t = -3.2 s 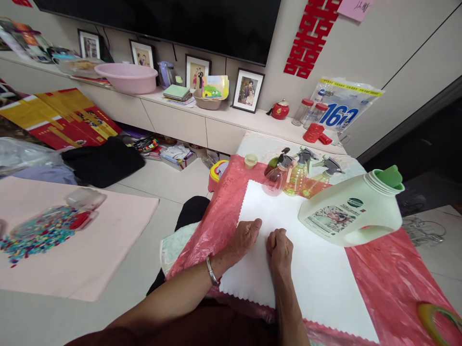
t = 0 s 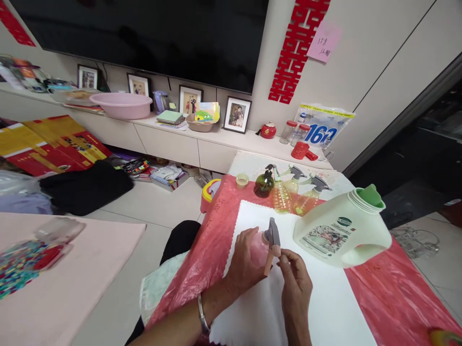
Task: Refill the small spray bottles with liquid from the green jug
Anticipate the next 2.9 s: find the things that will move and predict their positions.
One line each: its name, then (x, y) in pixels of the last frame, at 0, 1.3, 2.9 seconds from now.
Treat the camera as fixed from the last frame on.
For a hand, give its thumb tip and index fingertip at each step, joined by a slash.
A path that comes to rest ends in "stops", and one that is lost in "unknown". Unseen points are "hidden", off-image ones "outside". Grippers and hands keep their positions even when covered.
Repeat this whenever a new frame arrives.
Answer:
left hand: (269, 252)/(257, 229) (272, 267)/(262, 235) unknown
right hand: (283, 256)/(281, 254) (266, 244)/(266, 234) (266, 246)/(271, 235)

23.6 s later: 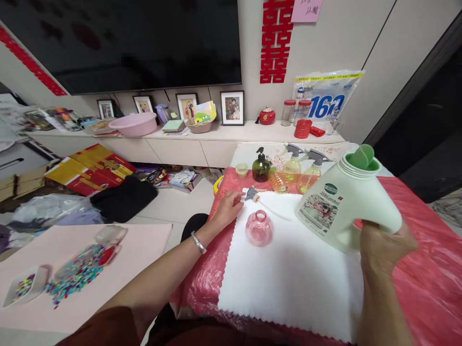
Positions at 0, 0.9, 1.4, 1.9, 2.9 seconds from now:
grey and pink spray head with tube: (251, 194) hidden hidden (242, 136) (265, 191)
left hand: (240, 204)/(245, 195) (237, 194)/(241, 197) (208, 163)/(223, 170) (242, 159)/(243, 177) (264, 214)/(262, 221)

